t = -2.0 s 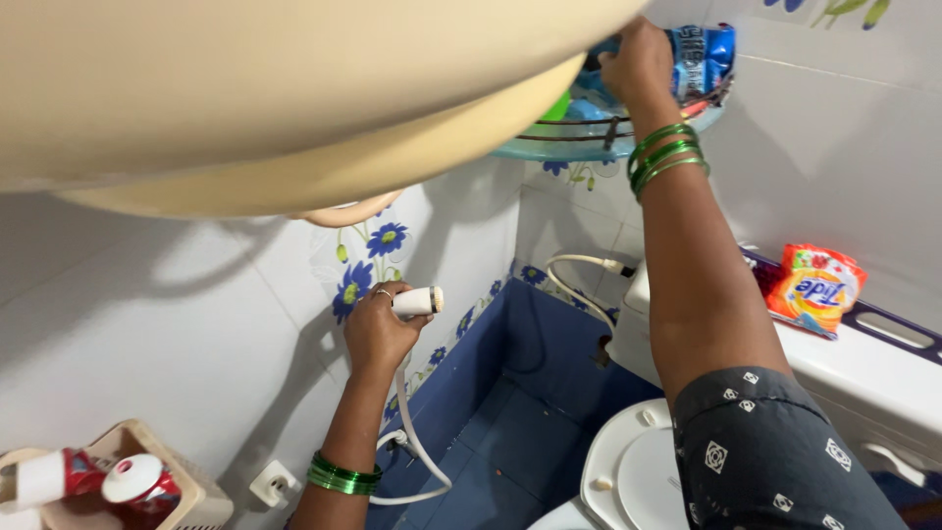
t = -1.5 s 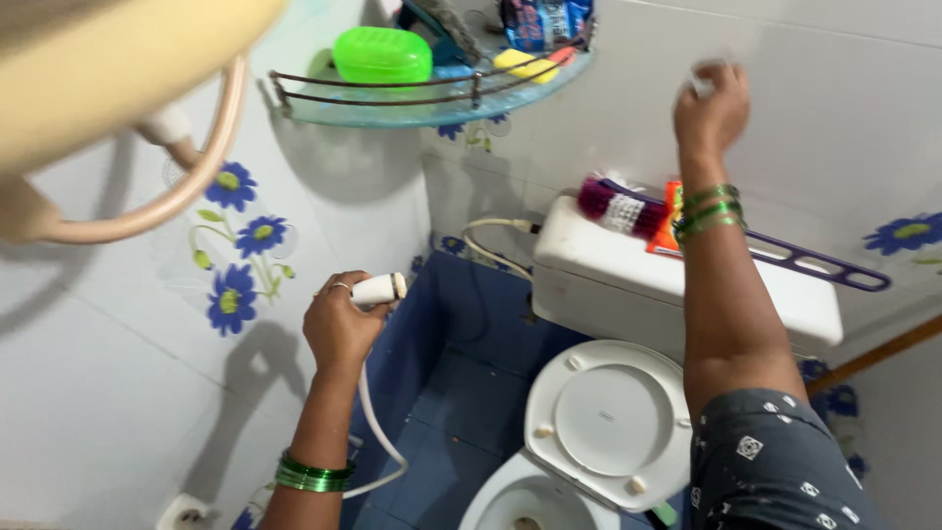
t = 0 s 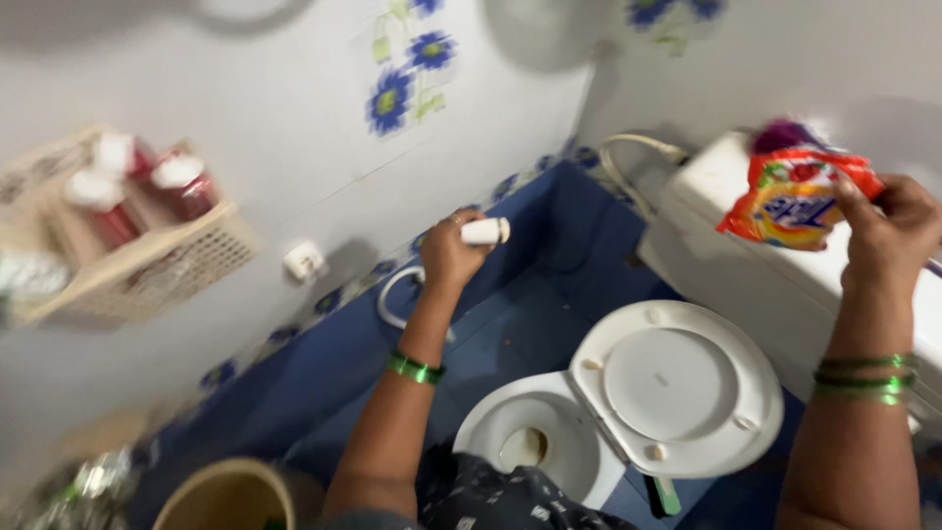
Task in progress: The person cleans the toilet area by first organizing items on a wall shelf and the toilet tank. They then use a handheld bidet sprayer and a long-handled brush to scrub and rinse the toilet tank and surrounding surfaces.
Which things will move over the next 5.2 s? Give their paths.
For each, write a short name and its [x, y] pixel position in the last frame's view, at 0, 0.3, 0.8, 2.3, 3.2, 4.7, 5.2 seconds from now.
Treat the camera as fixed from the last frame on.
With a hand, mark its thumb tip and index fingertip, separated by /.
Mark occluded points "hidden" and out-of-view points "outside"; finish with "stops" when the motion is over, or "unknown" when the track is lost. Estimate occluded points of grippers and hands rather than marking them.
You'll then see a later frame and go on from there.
white handheld bidet sprayer: [477, 233] [362, 236] [295, 240] [286, 229] stops
orange Tide detergent packet: [795, 199] [618, 234] [465, 300] [466, 428] [563, 524] [525, 526] [482, 475]
left hand: [489, 241]/[480, 220] [360, 252]/[366, 227] [289, 239]/[292, 232] [492, 450]/[509, 400] [549, 528]/[525, 504] [507, 528]/[484, 497] [462, 463]/[475, 459]
right hand: [833, 192]/[845, 192] [661, 203]/[669, 200] [532, 259]/[539, 250] [562, 406]/[562, 396] [612, 490]/[595, 475] [574, 476]/[564, 459] [580, 483]/[567, 489]

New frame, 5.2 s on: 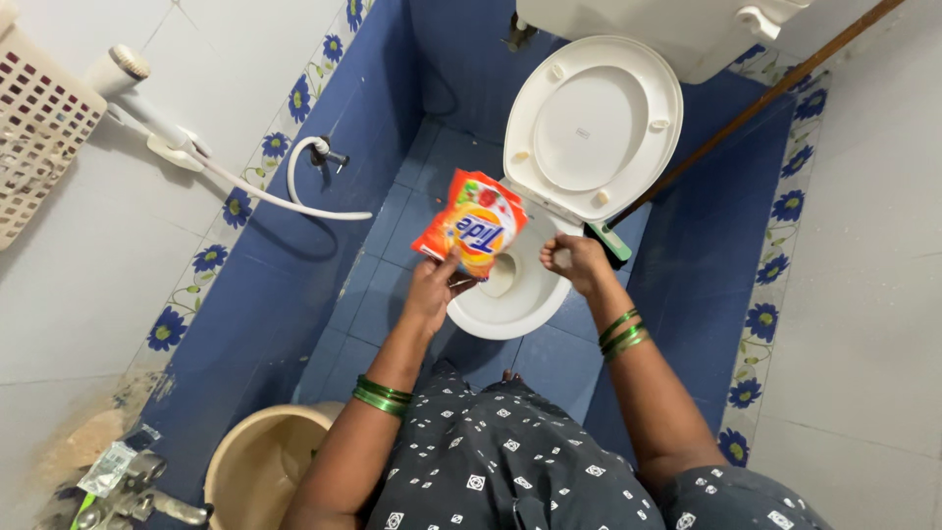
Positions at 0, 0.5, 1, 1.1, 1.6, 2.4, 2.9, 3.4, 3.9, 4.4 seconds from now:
orange Tide detergent packet: [474, 224] [414, 237] [397, 251] [398, 252] [419, 231] [437, 230] [427, 222] [424, 228] [422, 238] [435, 219]
left hand: [454, 249]/[464, 248] [400, 263]/[415, 259] [385, 277]/[399, 276] [387, 277]/[401, 277] [408, 254]/[420, 255] [434, 258]/[434, 250] [422, 256]/[426, 249] [413, 258]/[423, 253] [409, 268]/[418, 258] [428, 244]/[435, 231]
right hand: [560, 234]/[552, 246] [549, 310]/[550, 303] [474, 247]/[477, 248] [480, 218]/[480, 218] [592, 174]/[596, 178] [566, 211]/[571, 209] [567, 226]/[570, 226] [593, 259]/[598, 259] [605, 218]/[607, 214] [626, 210]/[624, 209]

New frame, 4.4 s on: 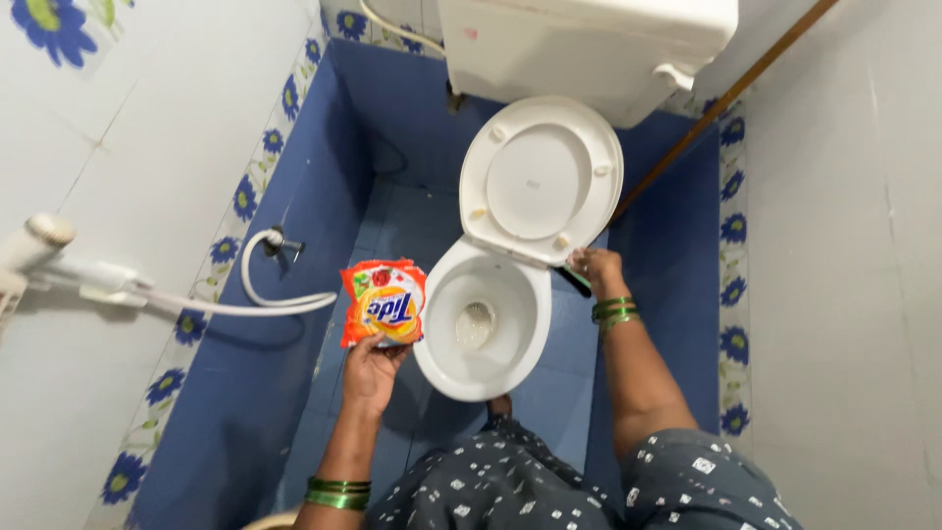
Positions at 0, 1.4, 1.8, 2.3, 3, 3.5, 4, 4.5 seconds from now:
orange Tide detergent packet: [384, 303] [454, 234] [461, 234] [450, 245] [411, 282] [388, 361] [384, 379] [370, 378]
white toilet seat ring: [539, 180] [539, 180] [539, 180] [539, 173] [519, 234] [476, 308] [471, 328] [471, 341]
left hand: [381, 333]/[386, 314] [452, 257]/[454, 249] [459, 257]/[461, 249] [450, 267]/[449, 258] [406, 309]/[408, 296] [380, 389]/[385, 375] [377, 410]/[382, 395] [365, 410]/[370, 394]
right hand: [576, 249]/[575, 248] [594, 150]/[600, 150] [579, 149]/[575, 148] [590, 139]/[586, 142] [549, 237]/[548, 240] [485, 349]/[488, 353] [484, 373]/[486, 376] [503, 356]/[504, 354]

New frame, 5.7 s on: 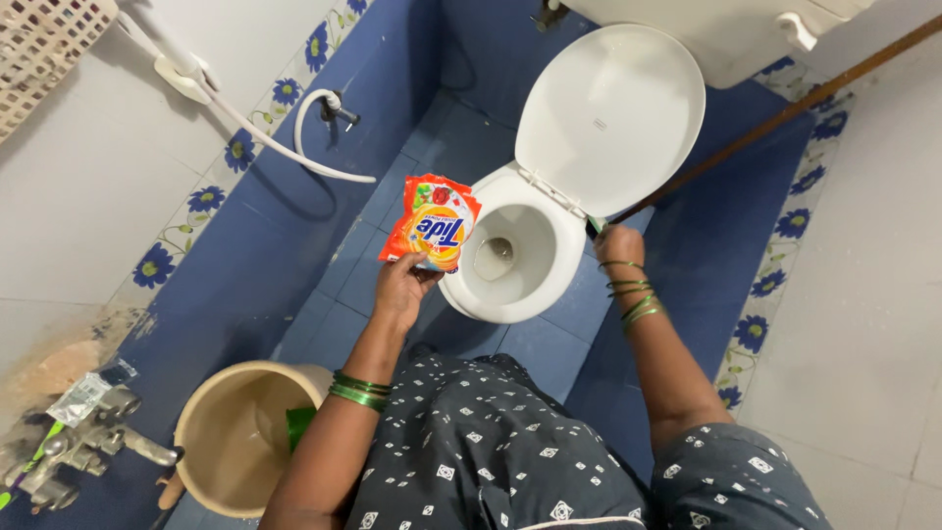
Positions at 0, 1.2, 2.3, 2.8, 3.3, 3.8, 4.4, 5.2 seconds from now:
orange Tide detergent packet: [433, 224] [489, 235] [483, 242] [472, 245] [450, 230] [456, 203] [473, 186] [489, 165]
left hand: [420, 254]/[424, 241] [470, 255]/[463, 249] [458, 256]/[443, 237] [441, 258]/[433, 240] [423, 248]/[427, 240] [435, 230]/[440, 224] [458, 210]/[459, 203] [476, 187]/[477, 183]
right hand: [600, 239]/[598, 237] [534, 221]/[517, 222] [512, 236]/[504, 233] [504, 242]/[496, 238] [511, 240]/[502, 238] [521, 284]/[522, 282] [683, 114]/[689, 120] [689, 125]/[692, 129]

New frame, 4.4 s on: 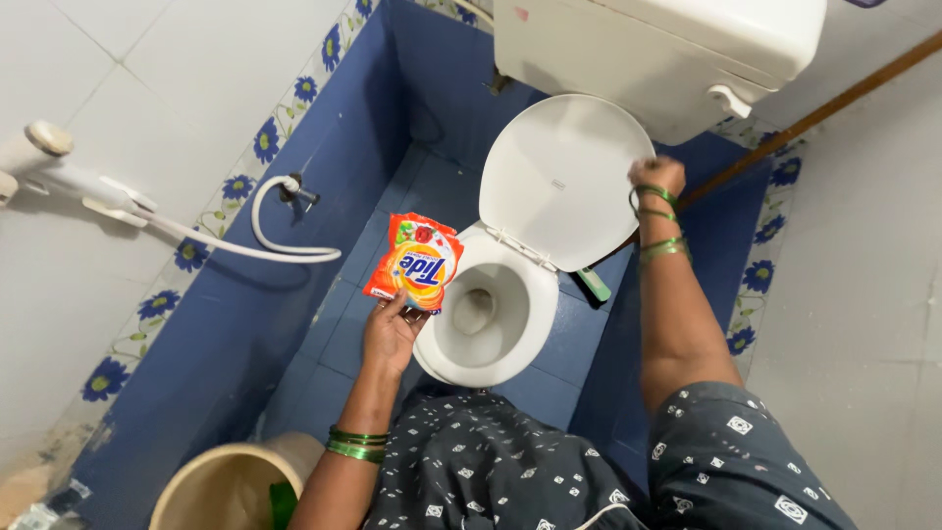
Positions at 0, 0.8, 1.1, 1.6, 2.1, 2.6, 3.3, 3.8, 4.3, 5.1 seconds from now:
orange Tide detergent packet: [417, 262] [434, 236] [421, 236] [435, 249] [437, 241] [421, 259] [376, 295] [380, 261] [398, 247] [512, 241]
white toilet lid: [565, 181] [568, 173] [563, 175] [561, 177] [552, 194] [505, 261] [482, 292] [492, 295] stops
left hand: [401, 290]/[405, 279] [420, 262]/[423, 255] [411, 260]/[414, 254] [421, 271]/[425, 265] [419, 263]/[426, 258] [403, 282]/[409, 275] [356, 318]/[364, 310] [359, 292]/[367, 283] [379, 277]/[386, 267] [491, 253]/[479, 252]
right hand: [632, 162]/[639, 167] [644, 165]/[648, 169] [648, 157]/[657, 166] [643, 160]/[656, 166] [624, 201]/[636, 200] [544, 316]/[564, 314] [489, 346]/[501, 344] [524, 260]/[521, 256] [522, 268]/[525, 265] [546, 238]/[530, 236]

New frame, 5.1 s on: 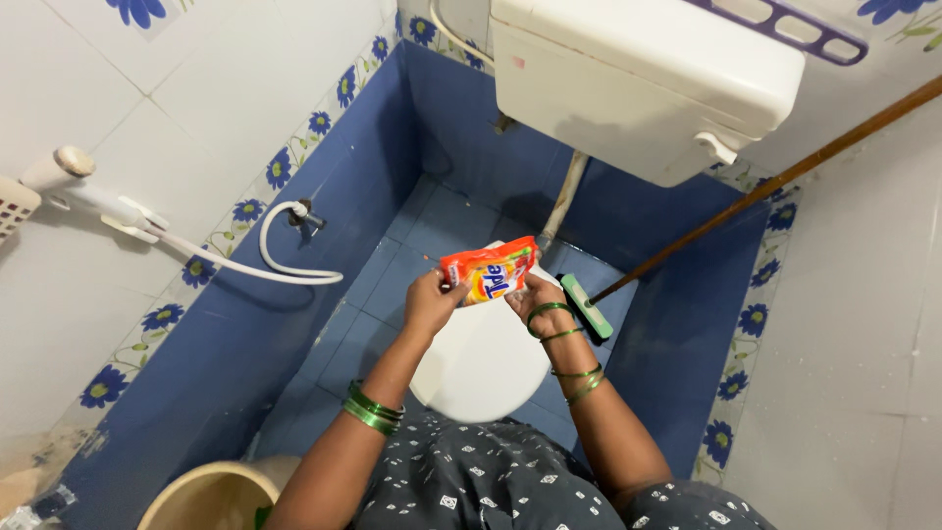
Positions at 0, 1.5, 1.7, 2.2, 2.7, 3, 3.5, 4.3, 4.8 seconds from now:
orange Tide detergent packet: [490, 272] [422, 200] [407, 134] [428, 92] outside outside outside outside hidden
purple long-handled toilet brush: [745, 10] [745, 10] [745, 10] [745, 10] [745, 10] [745, 10] [745, 10] [677, 17] [599, 133]
left hand: [467, 284]/[456, 282] [409, 215]/[411, 206] [391, 162]/[396, 151] [401, 125]/[414, 115] [320, 2]/outside outside outside outside [414, 105]/[356, 51]
right hand: [525, 271]/[510, 268] outside outside [442, 97]/[448, 85] outside outside outside [669, 43]/[690, 45] [591, 160]/[599, 150]

